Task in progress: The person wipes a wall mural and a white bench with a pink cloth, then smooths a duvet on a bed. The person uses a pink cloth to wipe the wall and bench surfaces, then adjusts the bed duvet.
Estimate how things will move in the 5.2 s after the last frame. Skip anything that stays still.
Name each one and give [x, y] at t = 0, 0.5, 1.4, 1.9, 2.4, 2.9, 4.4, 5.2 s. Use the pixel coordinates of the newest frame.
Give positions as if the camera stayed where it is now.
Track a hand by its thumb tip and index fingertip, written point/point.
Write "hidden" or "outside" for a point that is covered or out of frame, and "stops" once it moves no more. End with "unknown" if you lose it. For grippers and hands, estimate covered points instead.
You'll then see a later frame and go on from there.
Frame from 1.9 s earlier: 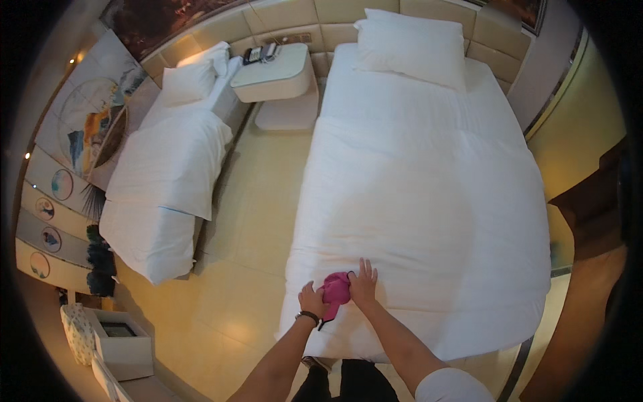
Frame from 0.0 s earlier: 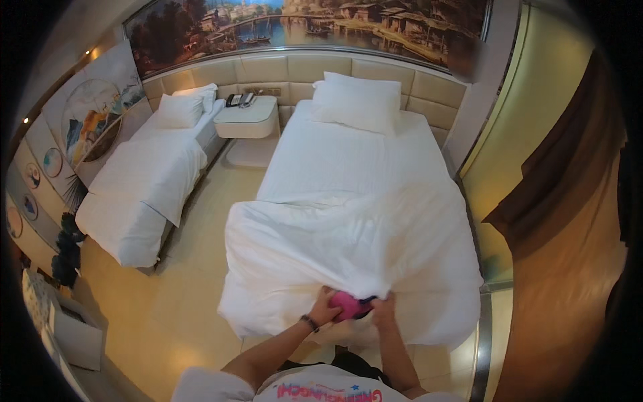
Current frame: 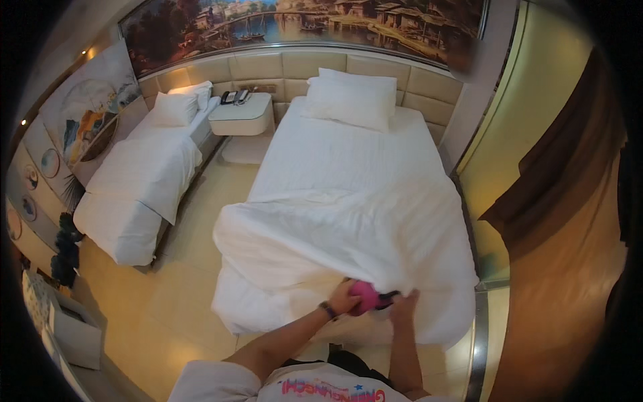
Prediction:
pink cloth: [364, 296] [360, 299] [238, 332] [197, 313] [136, 293] [135, 248] [135, 186] [89, 185]
white duvet: [342, 253] [352, 254] [283, 261] [283, 261] [283, 261] hidden hidden hidden
white duvet: [135, 191] [135, 191] [135, 191] [135, 191] [135, 191] [135, 191] [141, 187] [114, 203]
left hand: [360, 300]/[365, 286] [358, 301]/[355, 295] [232, 330]/[228, 328] [192, 314]/[192, 315] [134, 293]/[134, 293] [132, 247]/[134, 246] [135, 186]/[137, 186] [92, 184]/[89, 183]
right hand: [392, 298]/[402, 285] [389, 296]/[395, 287] [237, 330]/[234, 325] [198, 310]/[193, 307] [135, 286]/[131, 286] [138, 242]/[137, 240] [135, 187]/[138, 185] [108, 175]/[106, 176]

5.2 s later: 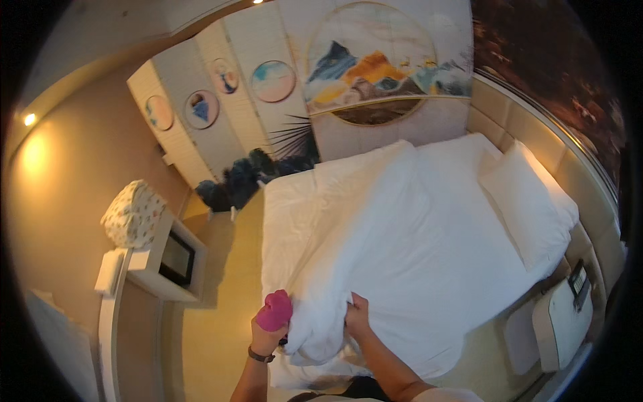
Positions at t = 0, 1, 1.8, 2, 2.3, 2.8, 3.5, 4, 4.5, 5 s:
pink cloth: [274, 312] [207, 372] [171, 342] [168, 313] [181, 287] [189, 249] [207, 203] [206, 188] [196, 186] [188, 193]
white duvet: [327, 256] [348, 236] stops
left hand: [283, 320]/[279, 304] [200, 370]/[205, 363] [161, 350]/[164, 350] [156, 322]/[159, 321] [171, 294]/[177, 295] [185, 247]/[190, 247] [197, 204]/[201, 207] [189, 193]/[193, 194] [184, 196]/[183, 197] [175, 206]/[175, 207]
right hand: [342, 302]/[336, 296] [207, 357]/[210, 362] [169, 330]/[170, 329] [171, 298]/[170, 298] [184, 276]/[184, 278] [192, 252]/[192, 245] [216, 189]/[213, 193] [220, 176]/[215, 180] [208, 172]/[207, 173] [196, 178]/[195, 180]

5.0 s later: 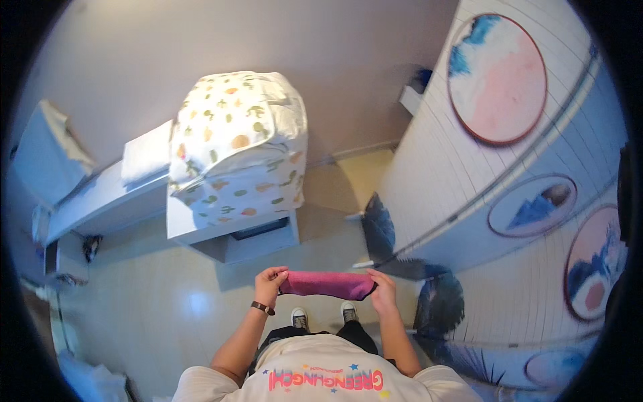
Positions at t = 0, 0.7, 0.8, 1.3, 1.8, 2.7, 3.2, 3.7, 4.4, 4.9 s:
pink cloth: [327, 284] [341, 281] [343, 278] [340, 267] [336, 277] [369, 278] [364, 276] [380, 261] [376, 252] [355, 180]
left hand: [285, 274]/[286, 269] [303, 297]/[298, 291] [305, 294]/[298, 287] [287, 280]/[285, 282] [269, 281]/[273, 283] [358, 311]/[362, 302] [368, 267]/[359, 264] [383, 260]/[374, 257] [371, 258]/[360, 253] [345, 188]/[341, 183]
right hand: [372, 277]/[369, 271] [374, 257]/[371, 246] [378, 256]/[376, 245] [379, 244]/[381, 241] [378, 234]/[375, 235] [381, 230]/[375, 233] [357, 253]/[345, 255] [389, 263]/[380, 245] [388, 249]/[395, 243] [368, 185]/[371, 178]

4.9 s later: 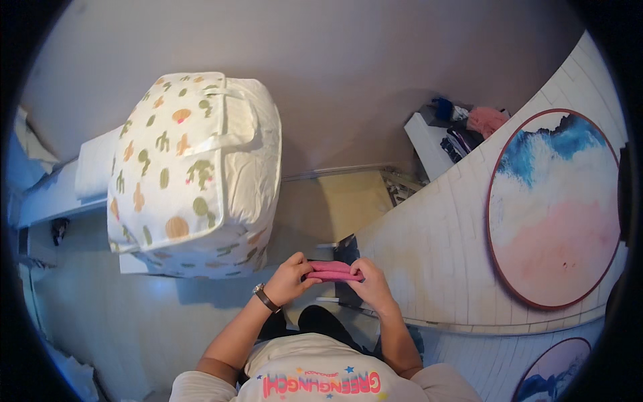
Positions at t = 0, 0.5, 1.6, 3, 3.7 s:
pink cloth: [333, 271] [359, 217] [389, 122] [458, 127] [498, 153]
left hand: [319, 282]/[315, 273] [339, 214]/[346, 203] [381, 115]/[379, 111] [453, 123]/[453, 119] [490, 152]/[494, 148]
right hand: [348, 279]/[354, 272] [369, 219]/[372, 212] [394, 127]/[399, 125] [466, 134]/[467, 128] [502, 153]/[503, 150]

